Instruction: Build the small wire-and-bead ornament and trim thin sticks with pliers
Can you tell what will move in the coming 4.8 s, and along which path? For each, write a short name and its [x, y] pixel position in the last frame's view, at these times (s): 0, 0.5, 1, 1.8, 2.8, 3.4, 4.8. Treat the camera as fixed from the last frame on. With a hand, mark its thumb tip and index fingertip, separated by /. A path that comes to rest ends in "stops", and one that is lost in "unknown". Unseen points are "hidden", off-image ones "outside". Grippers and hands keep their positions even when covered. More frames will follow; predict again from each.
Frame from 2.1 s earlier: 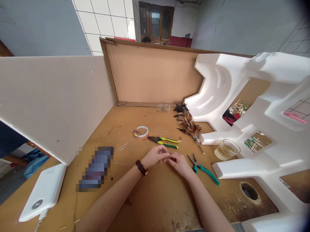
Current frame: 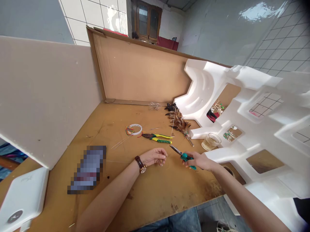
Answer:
teal-handled needle-nose pliers: [185, 157] [179, 157] [178, 157] [178, 156] [177, 163] [175, 164] [181, 166]
thin pale stick: [172, 133] [174, 141] [174, 143] [175, 141] [169, 136] [169, 134] [154, 133]
left hand: [165, 158]/[166, 156] [166, 160]/[167, 159] [167, 161]/[167, 159] [166, 162]/[167, 161] [169, 148]/[166, 147] [170, 150]/[167, 149] [163, 143]/[160, 144]
right hand: [187, 164]/[184, 162] [181, 162]/[179, 161] [180, 162]/[177, 161] [180, 163]/[178, 162] [180, 168]/[179, 167] [180, 170]/[179, 167] [187, 172]/[185, 170]

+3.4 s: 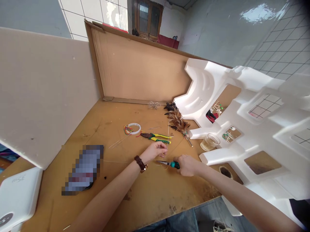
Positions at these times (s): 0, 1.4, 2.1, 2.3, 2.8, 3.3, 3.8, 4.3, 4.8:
teal-handled needle-nose pliers: [174, 165] [180, 167] [186, 159] [187, 156] [187, 159] [194, 160] stops
thin pale stick: [168, 135] [153, 133] [156, 136] [158, 138] [166, 141] [171, 150] [191, 143] [197, 143] [183, 140]
left hand: [169, 151]/[165, 149] [161, 143]/[158, 144] [160, 143]/[158, 143] [161, 145]/[160, 145] [166, 151]/[164, 151] [169, 158]/[168, 158] [163, 146]/[164, 145] [179, 152]/[178, 154] [167, 158]/[163, 158]
right hand: [179, 171]/[178, 168] [185, 173]/[184, 170] [190, 164]/[189, 160] [189, 162]/[190, 159] [185, 159]/[187, 156] [175, 140]/[172, 141] [194, 139]/[191, 139] [197, 142]/[193, 141] [178, 146]/[176, 145]

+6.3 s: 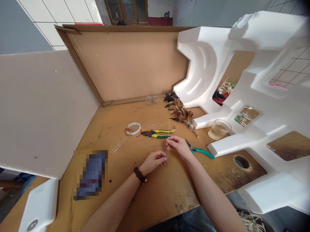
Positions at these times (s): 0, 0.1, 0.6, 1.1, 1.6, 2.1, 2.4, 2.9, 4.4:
thin pale stick: [169, 136] [169, 136] [166, 140] [181, 129] [180, 129] stops
left hand: [167, 158]/[167, 158] [167, 158]/[167, 158] [166, 156]/[165, 157] [157, 145]/[157, 145] [157, 143]/[157, 143] [161, 142]/[162, 144] [166, 138]/[164, 138] [158, 157]/[159, 158] [146, 108]/[147, 108]
right hand: [168, 141]/[166, 140] [168, 141]/[167, 141] [166, 144]/[165, 146] [182, 132]/[181, 132] [175, 136]/[172, 135] [173, 138]/[170, 136] [167, 142]/[165, 142] [167, 142]/[168, 142] [163, 153]/[160, 153]

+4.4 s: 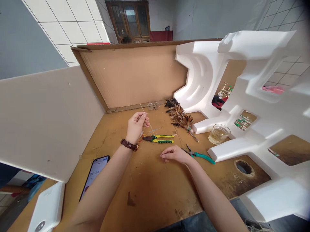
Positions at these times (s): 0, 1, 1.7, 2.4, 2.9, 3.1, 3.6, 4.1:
teal-handled needle-nose pliers: [199, 155] [199, 155] [193, 159] [164, 140] [159, 133] stops
thin pale stick: [148, 121] [164, 128] [164, 127] [153, 111] [158, 122] [160, 127] [159, 128] [158, 129]
left hand: [146, 114]/[147, 114] [166, 145]/[167, 144] [167, 147]/[167, 147] [151, 137]/[153, 137] [155, 137]/[156, 139] [158, 139]/[160, 141] stops
right hand: [162, 157]/[160, 157] [165, 149]/[164, 152] [198, 167]/[199, 157] [175, 144]/[169, 143] [170, 141]/[165, 141] [169, 141]/[165, 141] [170, 141]/[166, 141] [170, 140]/[168, 142]

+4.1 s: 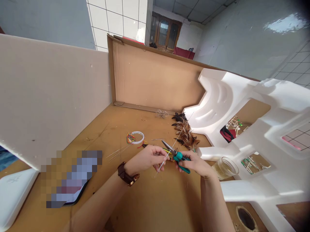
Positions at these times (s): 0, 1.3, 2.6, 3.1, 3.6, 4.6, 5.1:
teal-handled needle-nose pliers: [178, 157] [181, 150] [162, 166] [188, 153] [193, 153] [190, 149] [184, 158]
thin pale stick: [172, 147] [166, 153] [155, 148] hidden hidden hidden hidden
thin pale stick: hidden hidden hidden hidden hidden [162, 135] [172, 140]
left hand: [169, 159]/[168, 160] [164, 157]/[162, 159] [161, 151]/[159, 152] [152, 146]/[152, 149] unknown
right hand: [180, 164]/[177, 165] [180, 155]/[179, 155] [168, 173]/[166, 171] [188, 159]/[185, 159] [190, 159]/[188, 158] [186, 155]/[184, 153] [182, 164]/[177, 165]

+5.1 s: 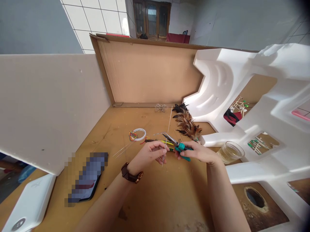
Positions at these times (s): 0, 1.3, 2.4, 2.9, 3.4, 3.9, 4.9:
teal-handled needle-nose pliers: [181, 148] [179, 149] [176, 148] [169, 144] [174, 146] [164, 155] [183, 141]
thin pale stick: [168, 132] [169, 146] [169, 141] [166, 130] [167, 131] [155, 134] hidden
left hand: [168, 151]/[169, 151] [170, 155]/[171, 156] [167, 153]/[168, 155] [158, 149]/[160, 150] [156, 144]/[158, 145] [155, 140]/[157, 140] [161, 146]/[160, 147]
right hand: [181, 154]/[177, 155] [180, 155]/[177, 157] [178, 154]/[174, 153] [168, 150]/[170, 149] [177, 151]/[176, 148] [168, 160]/[165, 153] [183, 145]/[182, 142]

